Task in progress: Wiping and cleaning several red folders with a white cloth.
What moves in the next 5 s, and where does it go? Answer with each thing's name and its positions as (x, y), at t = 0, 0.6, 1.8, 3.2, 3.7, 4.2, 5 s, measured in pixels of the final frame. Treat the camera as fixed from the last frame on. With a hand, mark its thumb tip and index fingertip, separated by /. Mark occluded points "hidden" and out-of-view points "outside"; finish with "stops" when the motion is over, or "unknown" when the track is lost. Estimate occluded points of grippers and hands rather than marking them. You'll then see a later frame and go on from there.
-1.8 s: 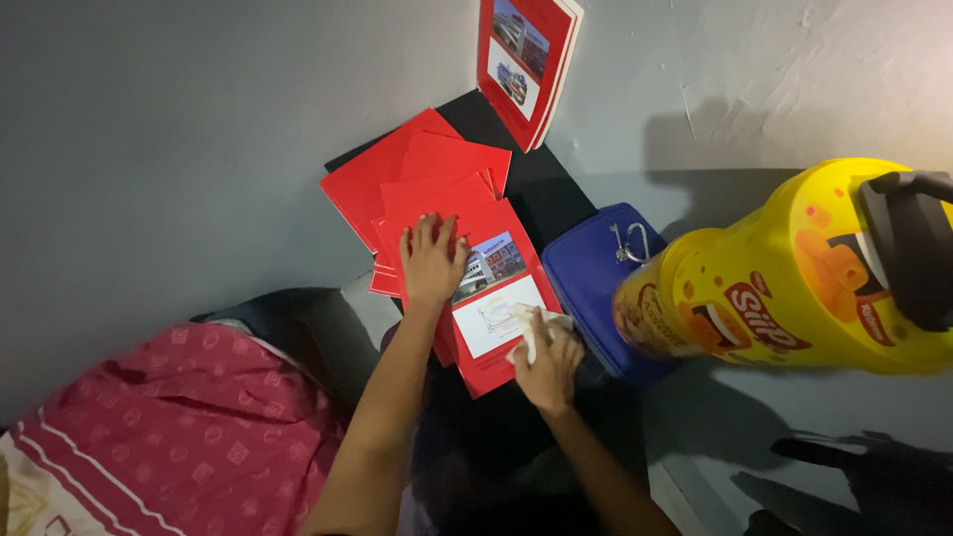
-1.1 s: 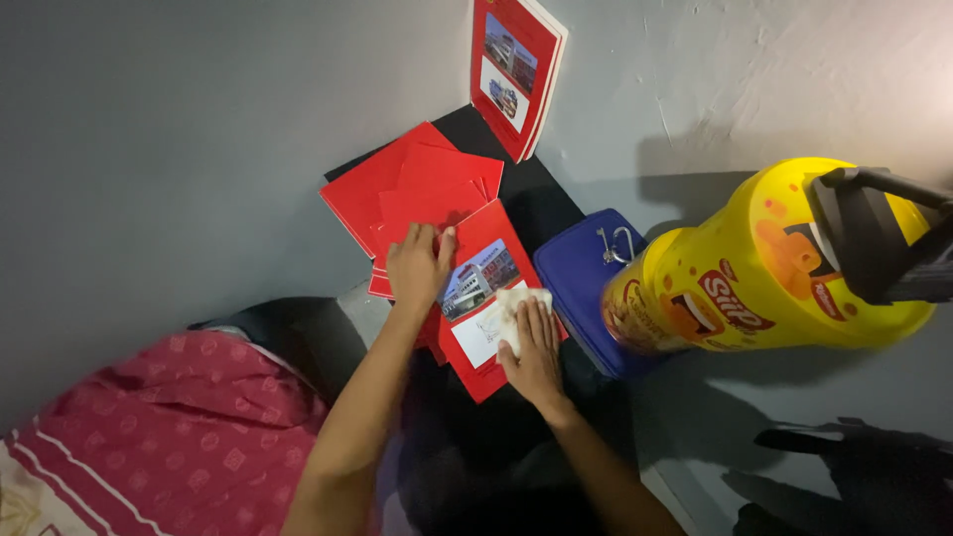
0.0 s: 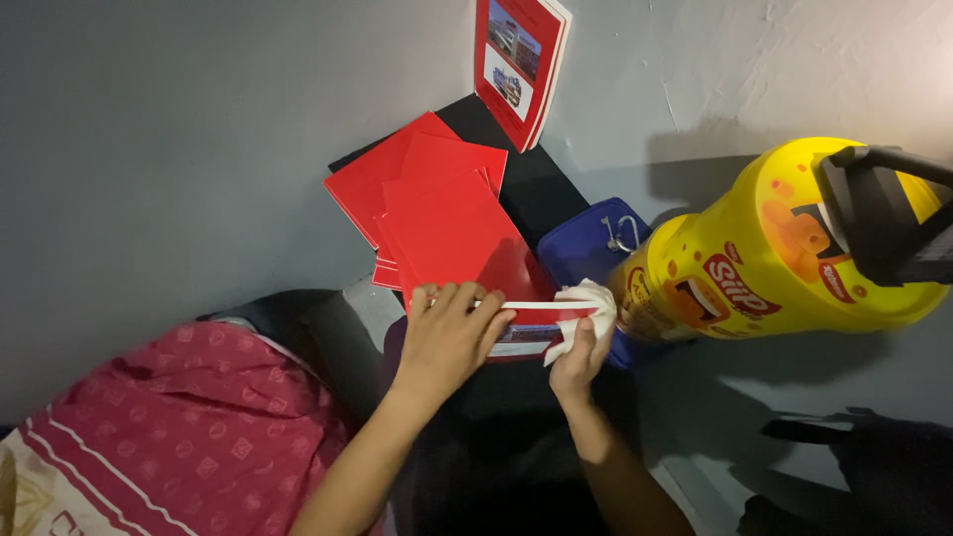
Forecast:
white cloth: (587, 313) (579, 324) (595, 323) (537, 328) (561, 317) (586, 323) (559, 337)
left hand: (511, 316)/(495, 301) (533, 321)/(519, 305) (534, 339)/(519, 326) (527, 340)/(518, 330) (533, 337)/(520, 324) (531, 338)/(518, 325) (525, 334)/(520, 319)
right hand: (589, 320)/(591, 291) (564, 332)/(588, 297) (578, 338)/(578, 312) (536, 341)/(547, 312) (559, 330)/(565, 310) (578, 336)/(561, 318) (552, 346)/(551, 323)

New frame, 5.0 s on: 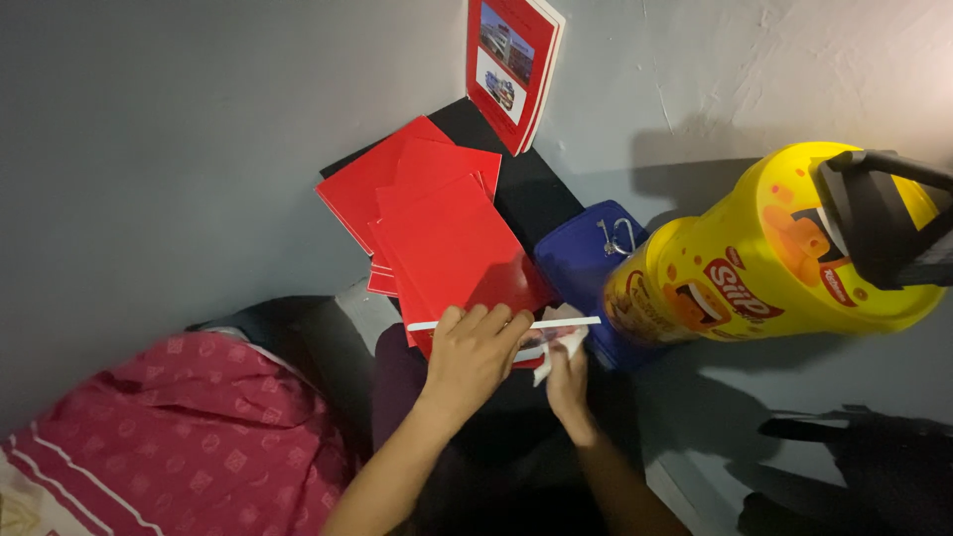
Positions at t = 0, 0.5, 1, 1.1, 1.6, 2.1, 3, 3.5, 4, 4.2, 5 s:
red booklet with photo cover: (514, 339) (513, 340) (515, 341) (514, 342) (515, 342) (496, 339) (497, 331) (500, 344) (496, 347) (509, 345) (511, 351)
white cloth: (560, 338) (559, 342) (571, 344) (569, 348) (563, 339) (555, 365) (563, 374) (524, 391) (523, 372) (545, 348) (556, 342)
left hand: (530, 335)/(526, 321) (529, 335)/(523, 324) (535, 336)/(524, 329) (535, 336)/(524, 327) (534, 338)/(525, 325) (515, 330)/(504, 311) (524, 343)/(466, 301) (524, 370)/(479, 310) (497, 348)/(500, 337) (505, 358)/(521, 341) (496, 374)/(518, 367)
right hand: (554, 347)/(552, 324) (554, 351)/(555, 323) (563, 349)/(557, 335) (561, 348)/(557, 332) (554, 343)/(549, 326) (542, 354)/(539, 339) (550, 369)/(556, 357) (505, 397)/(507, 352) (508, 366)/(507, 346) (532, 346)/(540, 322) (544, 368)/(549, 314)

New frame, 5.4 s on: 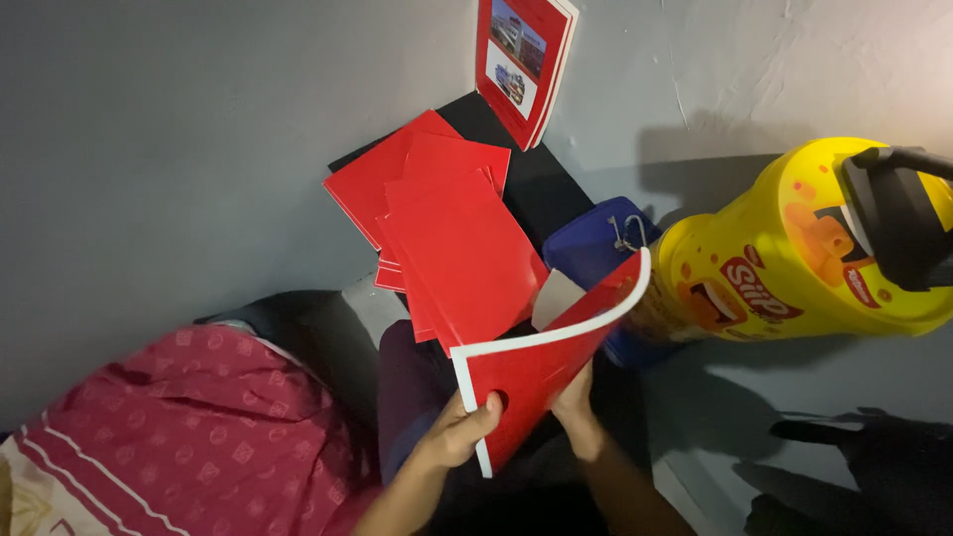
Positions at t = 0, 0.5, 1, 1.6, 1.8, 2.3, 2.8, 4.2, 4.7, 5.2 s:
red booklet with photo cover: (536, 365) (505, 328) (495, 330) (502, 338) (486, 330) (492, 326) (486, 304) (507, 330) (498, 330) (505, 344)
white cloth: (557, 301) (527, 385) (555, 325) (547, 337) (545, 340) (538, 350) (489, 366) (534, 331) (524, 328) (526, 323)
left hand: (497, 400)/(521, 369) (478, 368)/(496, 329) (447, 371)/(474, 327) (459, 377)/(479, 331) (446, 364)/(465, 321) (468, 365)/(476, 321) (460, 342)/(486, 316) (496, 364)/(505, 320) (484, 362)/(492, 319) (505, 372)/(524, 354)
right hand: (536, 356)/(547, 333) (524, 412)/(543, 349) (555, 337)/(524, 314) (543, 316)/(511, 307) (531, 342)/(508, 318) (539, 358)/(518, 340) (501, 406)/(491, 347) (533, 364)/(552, 304) (523, 366)/(546, 310) (525, 359)/(541, 302)

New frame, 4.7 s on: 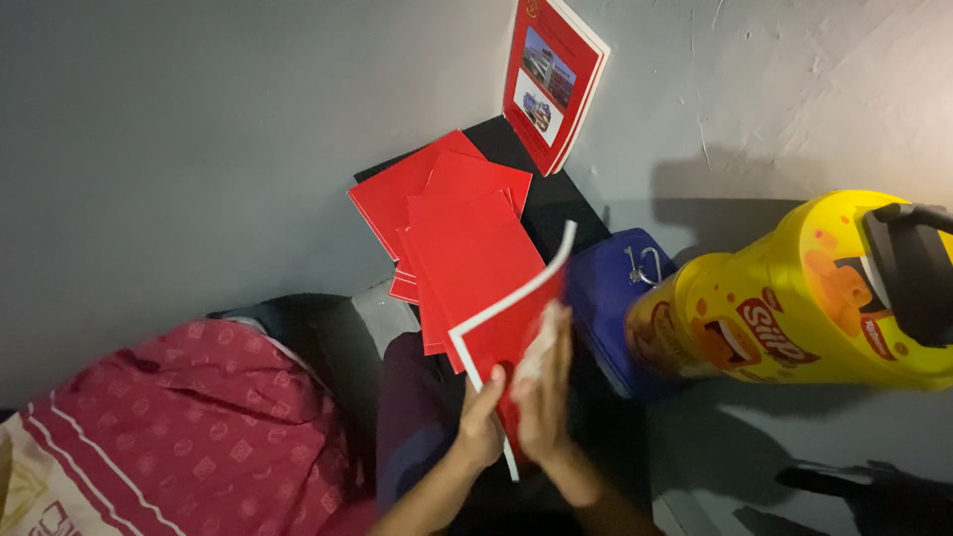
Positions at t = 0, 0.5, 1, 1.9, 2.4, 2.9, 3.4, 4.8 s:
red booklet with photo cover: (514, 342) (519, 357) (546, 348) (556, 356) (532, 360) (530, 363) (526, 361) (567, 354)
white cloth: (541, 342) (544, 338) (570, 305) (562, 318) (546, 325) (542, 332) (529, 349) (561, 326)
left hand: (499, 373)/(507, 331) (518, 385)/(536, 368) (556, 393)/(551, 348) (527, 401)/(546, 350) (488, 402)/(522, 345) (483, 412)/(519, 355) (486, 406)/(519, 367) (558, 420)/(563, 360)
right hand: (538, 380)/(563, 327) (540, 374)/(559, 318) (546, 354)/(557, 297) (576, 350)/(553, 315) (561, 356)/(540, 325) (557, 371)/(534, 336) (544, 392)/(522, 352) (581, 377)/(554, 327)

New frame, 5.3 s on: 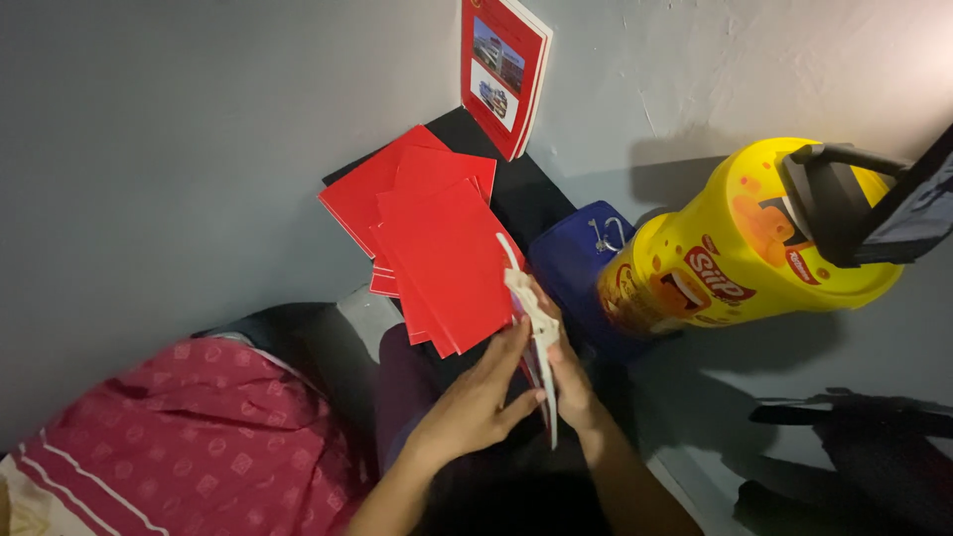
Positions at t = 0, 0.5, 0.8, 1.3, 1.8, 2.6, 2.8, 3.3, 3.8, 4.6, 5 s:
red booklet with photo cover: (533, 345) (502, 348) (508, 342) (516, 334) (520, 323) (507, 331) (508, 325) (487, 302) (465, 294) (467, 299) (456, 307)
white cloth: (533, 310) (550, 359) (583, 336) (592, 303) (500, 347) (520, 324) (488, 351) (509, 308) (476, 337) (486, 311) (477, 278)
left hand: (543, 406)/(525, 322) (530, 381)/(497, 317) (480, 347)/(462, 317) (460, 339)/(456, 325) (482, 351)/(477, 341) (483, 357)/(477, 346) (474, 366)/(472, 343) (463, 343)/(460, 337) (430, 289)/(415, 282) (445, 247)/(417, 223) (448, 250)/(417, 227)
right hand: (556, 348)/(537, 289) (540, 374)/(536, 360) (562, 349)/(565, 334) (579, 314)/(581, 292) (506, 368)/(496, 328) (515, 347)/(519, 296) (479, 381)/(475, 333) (505, 332)/(519, 291) (465, 368)/(474, 320) (471, 333)/(481, 295) (460, 296)/(472, 259)

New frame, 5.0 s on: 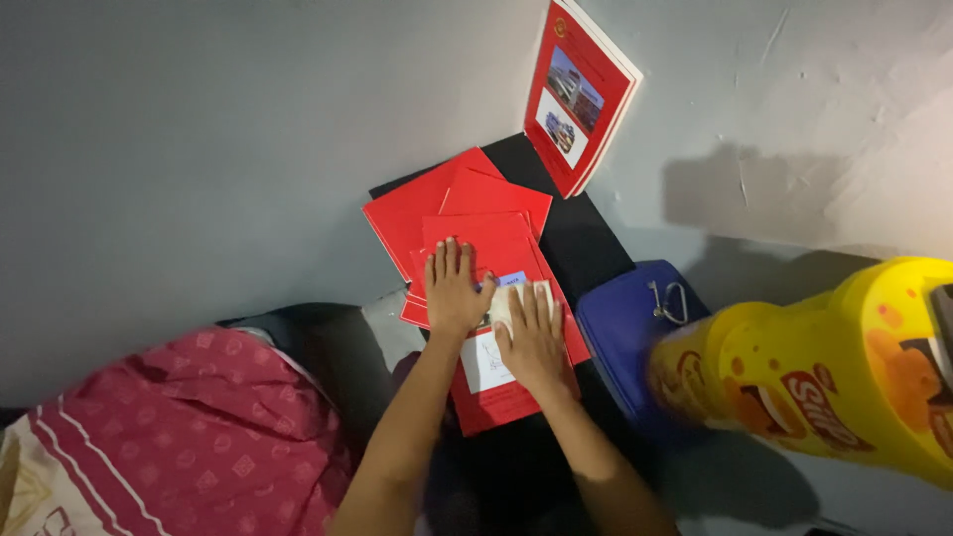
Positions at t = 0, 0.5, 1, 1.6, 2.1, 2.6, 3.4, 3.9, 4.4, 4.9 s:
white cloth: (518, 308) (514, 345) (513, 338) (516, 323) (515, 356) (516, 321) (497, 266) (498, 268) (495, 271) (490, 267)
right hand: (498, 324)/(516, 287) (494, 373)/(503, 330) (497, 360)/(513, 320) (498, 345)/(516, 305) (497, 377)/(513, 336) (499, 341)/(515, 302) (486, 282)/(496, 247) (486, 280)/(497, 246) (488, 298)/(491, 258) (497, 291)/(492, 266)

